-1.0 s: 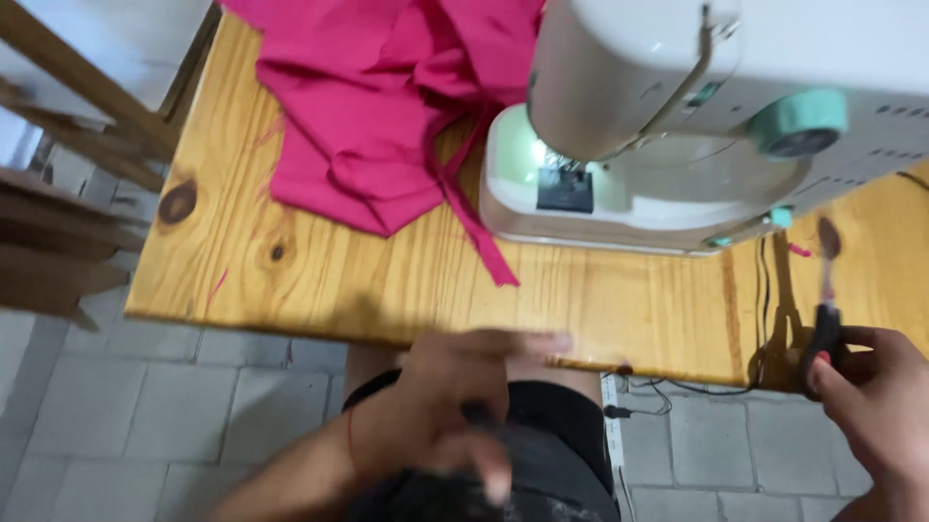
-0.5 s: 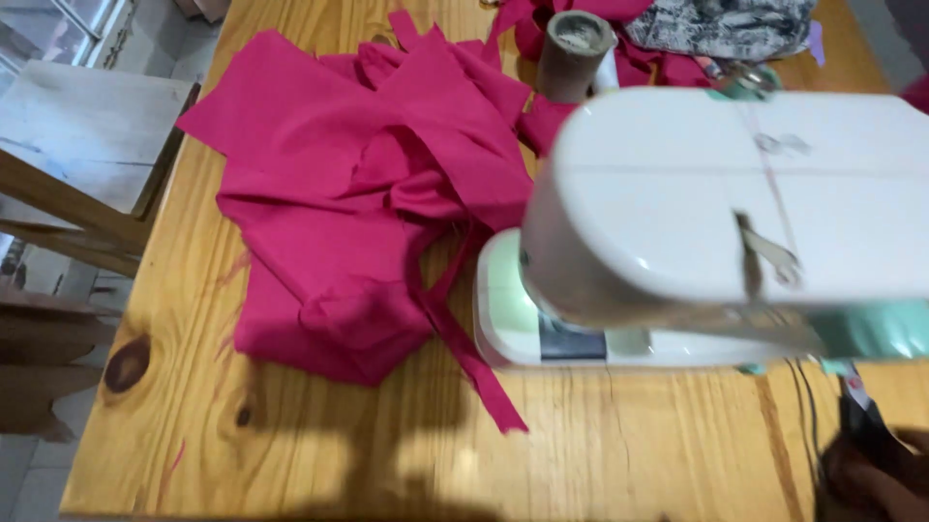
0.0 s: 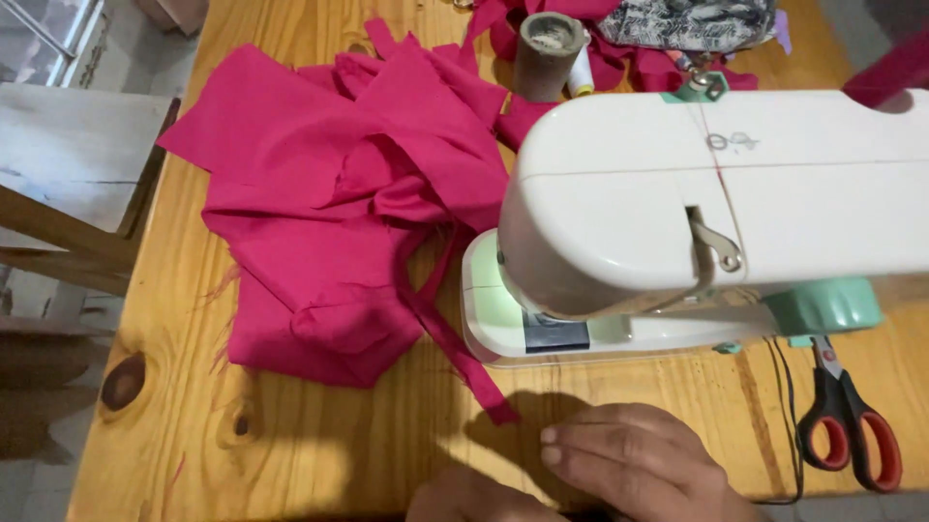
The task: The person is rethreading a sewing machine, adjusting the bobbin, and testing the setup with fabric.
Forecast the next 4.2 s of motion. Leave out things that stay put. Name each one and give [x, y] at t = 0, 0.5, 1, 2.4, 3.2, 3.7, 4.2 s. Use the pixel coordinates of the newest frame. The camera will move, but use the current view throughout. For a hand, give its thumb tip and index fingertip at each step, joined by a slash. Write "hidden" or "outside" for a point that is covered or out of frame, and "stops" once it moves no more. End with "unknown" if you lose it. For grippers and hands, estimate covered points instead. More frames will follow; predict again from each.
thin pink sewing thread: hidden hidden hidden [622, 501] [603, 483] [583, 471] [572, 464]
left hand: outside [531, 355]/[521, 329] [510, 219]/[537, 222] [599, 508]/[613, 508] [589, 502]/[598, 505] [565, 471]/[567, 475] [556, 467]/[562, 468]
right hand: [577, 493]/[547, 457] [581, 448]/[573, 441] [615, 290]/[606, 300] [641, 487]/[625, 487] [604, 480]/[604, 471] [614, 463]/[618, 441] [576, 463]/[578, 463]

